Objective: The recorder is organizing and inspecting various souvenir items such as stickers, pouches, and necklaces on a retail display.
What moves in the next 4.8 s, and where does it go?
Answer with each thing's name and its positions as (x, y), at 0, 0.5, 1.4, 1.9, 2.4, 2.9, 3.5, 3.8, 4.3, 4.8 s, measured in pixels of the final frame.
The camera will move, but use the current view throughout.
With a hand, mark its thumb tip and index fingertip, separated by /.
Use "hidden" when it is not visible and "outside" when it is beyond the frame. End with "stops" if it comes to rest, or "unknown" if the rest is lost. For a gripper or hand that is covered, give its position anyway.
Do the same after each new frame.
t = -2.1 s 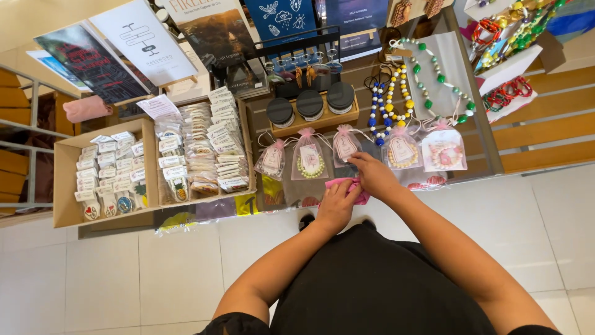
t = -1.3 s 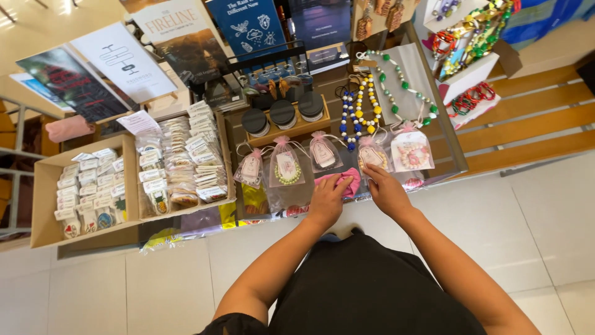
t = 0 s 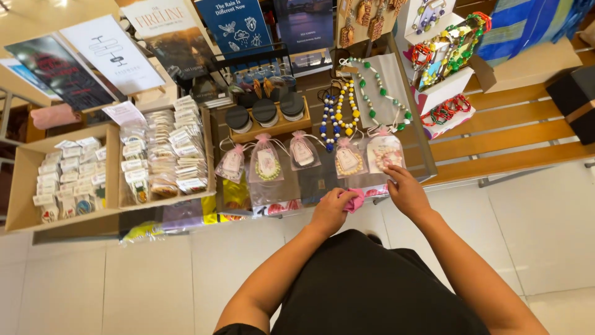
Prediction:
bright pink cloth: (352, 200) (382, 194) (365, 210) (364, 208) (292, 270) (168, 318) (97, 319) (67, 288) (60, 252) (68, 220)
pink pouch with large white card: (385, 154) (403, 165) (401, 165) (401, 165) (401, 165) (401, 165) hidden hidden hidden hidden
left hand: (345, 209)/(355, 194) (374, 204)/(383, 188) (353, 205)/(357, 206) (369, 209)/(346, 192) (279, 259)/(270, 247) (137, 333)/(128, 314) outside/(63, 316) (39, 295)/(47, 282) (23, 248)/(42, 246) (37, 216)/(48, 212)
right hand: (389, 182)/(385, 170) (420, 191)/(412, 181) (373, 205)/(363, 199) (364, 217)/(355, 207) (308, 270)/(297, 248) (177, 315)/(173, 307) (118, 312)/(114, 314) (86, 285)/(77, 284) (84, 253)/(88, 243) (79, 221)/(88, 213)

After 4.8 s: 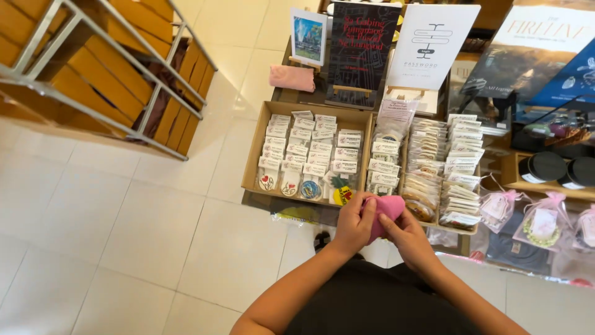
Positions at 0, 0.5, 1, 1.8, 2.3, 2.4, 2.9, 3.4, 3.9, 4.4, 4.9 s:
bright pink cloth: (385, 213) (347, 167) (307, 154) (312, 155) (317, 158) (317, 158) (308, 156) (294, 153) (296, 154) (302, 149) (312, 154)
packaged yellow pineapple souvenir: (341, 189) (341, 189) (341, 189) (345, 184) (341, 157) (340, 158) (327, 158) (307, 159) stops
left hand: (374, 202)/(375, 199) (337, 169)/(335, 148) (305, 149)/(303, 143) (306, 143)/(308, 141) (313, 149)/(311, 142) (315, 149)/(313, 140) (317, 153)/(310, 141) (302, 151)/(292, 141) (302, 156)/(292, 145) (307, 154)/(296, 140) (319, 159)/(311, 145)
right hand: (385, 216)/(381, 206) (347, 172)/(346, 165) (348, 162)/(350, 153) (353, 173)/(353, 169) (349, 151)/(353, 149) (347, 150)/(349, 147) (337, 144)/(336, 142) (336, 171)/(336, 165) (346, 169)/(345, 154) (338, 178)/(341, 164) (331, 157)/(334, 154)

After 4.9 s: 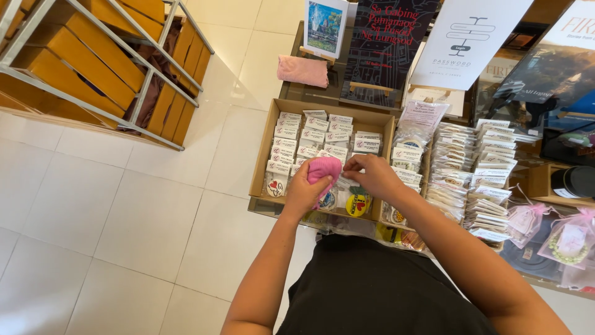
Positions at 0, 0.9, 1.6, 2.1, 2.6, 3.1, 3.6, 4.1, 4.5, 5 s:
bright pink cloth: (324, 172) (297, 171) (294, 177) (303, 175) (310, 173) (319, 165) (305, 170) (306, 162) (312, 153) (306, 152)
packaged yellow pineapple souvenir: (357, 196) (340, 189) (323, 191) (323, 191) (323, 191) (323, 191) hidden hidden hidden hidden
packaged yellow pineapple souvenir: hidden (357, 197) (357, 197) (357, 197) (366, 171) (365, 181) (331, 187) (320, 189) stops
left hand: (332, 179)/(322, 162) (304, 170)/(298, 157) (301, 180)/(296, 167) (309, 177)/(305, 163) (318, 176)/(313, 162) (327, 166)/(319, 154) (312, 170)/(303, 158) (313, 165)/(308, 152) (319, 156)/(316, 144) (313, 154)/(310, 144)
right hand: (344, 176)/(347, 171) (346, 177)/(351, 172) (358, 180)/(359, 170) (360, 181)/(361, 173) (378, 158)/(383, 151) (383, 165)/(383, 161) (345, 173)/(343, 168) (356, 159)/(355, 145) (358, 175)/(359, 165) (357, 167)/(360, 161)

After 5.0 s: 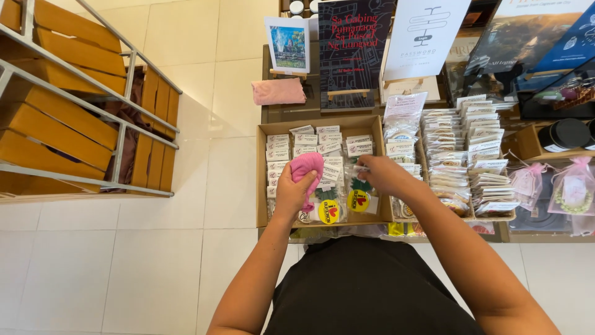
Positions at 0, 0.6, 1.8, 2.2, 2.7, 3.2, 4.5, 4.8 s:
bright pink cloth: (308, 172) (300, 178) (304, 175) (290, 175) (298, 175) (313, 175) (305, 170) (307, 170)
packaged yellow pineapple souvenir: (359, 193) (321, 200) (307, 215) stops
packaged yellow pineapple souvenir: hidden (367, 175) (363, 184) (335, 200) (330, 204) (333, 200) stops
left hand: (315, 173)/(309, 164) (306, 177)/(299, 167) (311, 176)/(303, 166) (296, 174)/(289, 165) (303, 172)/(296, 164) (320, 176)/(314, 166) (326, 188)/(317, 170) (326, 190)/(319, 172)
right hand: (359, 175)/(360, 168) (320, 185)/(321, 177) (364, 183)/(366, 170) (337, 192)/(335, 179) (334, 189)/(331, 183) (339, 184)/(341, 186) (343, 177)/(340, 178) (343, 177)/(338, 177)

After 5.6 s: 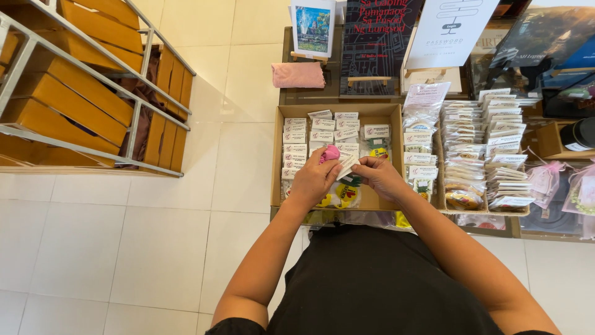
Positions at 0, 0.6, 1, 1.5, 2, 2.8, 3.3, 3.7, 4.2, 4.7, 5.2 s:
bright pink cloth: (330, 154) (329, 158) (332, 158) (337, 154) (325, 139) (334, 144) (318, 156) (322, 157) (320, 155) (313, 155) (308, 147)
left hand: (339, 166)/(338, 161) (341, 175)/(338, 164) (344, 178)/(343, 160) (349, 177)/(344, 159) (336, 159)/(332, 144) (338, 166)/(339, 154) (335, 173)/(327, 159) (330, 165)/(328, 163) (329, 161)/(327, 158) (320, 159)/(319, 157) (314, 152)/(315, 146)
right hand: (356, 166)/(352, 166) (353, 168)/(347, 167) (358, 165)/(353, 166) (361, 164)/(355, 164) (355, 172)/(358, 164) (355, 168)/(359, 150) (355, 167)/(351, 160) (354, 166)/(348, 149) (349, 164)/(342, 152) (336, 170)/(331, 147) (338, 170)/(337, 144)

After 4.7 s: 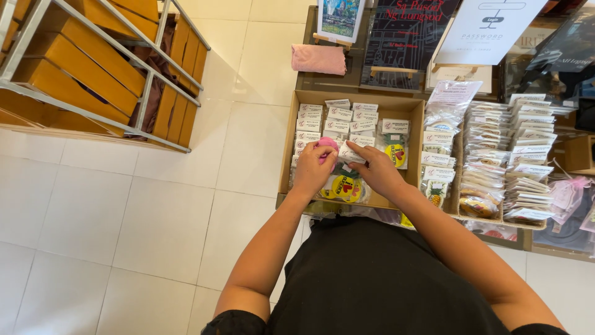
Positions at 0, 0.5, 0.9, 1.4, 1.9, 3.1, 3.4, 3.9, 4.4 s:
bright pink cloth: (327, 148) (324, 139) (332, 139) (361, 144) (359, 149) (338, 148) (332, 165) (318, 157) (330, 143)
packaged yellow pineapple souvenir: (395, 147) (395, 147) (391, 150) (391, 148) (399, 131) (353, 177) (340, 177) (348, 174) (346, 175)
left hand: (335, 153)/(334, 150) (329, 146)/(331, 140) (333, 139)/(338, 131) (361, 143)/(363, 128) (368, 152)/(359, 132) (341, 162)/(342, 138) (321, 178)/(334, 158) (314, 167)/(320, 148) (326, 153)/(332, 132)
right hand: (350, 166)/(347, 141) (352, 166)/(354, 139) (400, 133)/(395, 125) (392, 139)/(391, 117) (404, 124)/(402, 122) (365, 167)/(362, 161) (355, 169)/(353, 160) (363, 168)/(364, 157) (383, 141)/(382, 128)

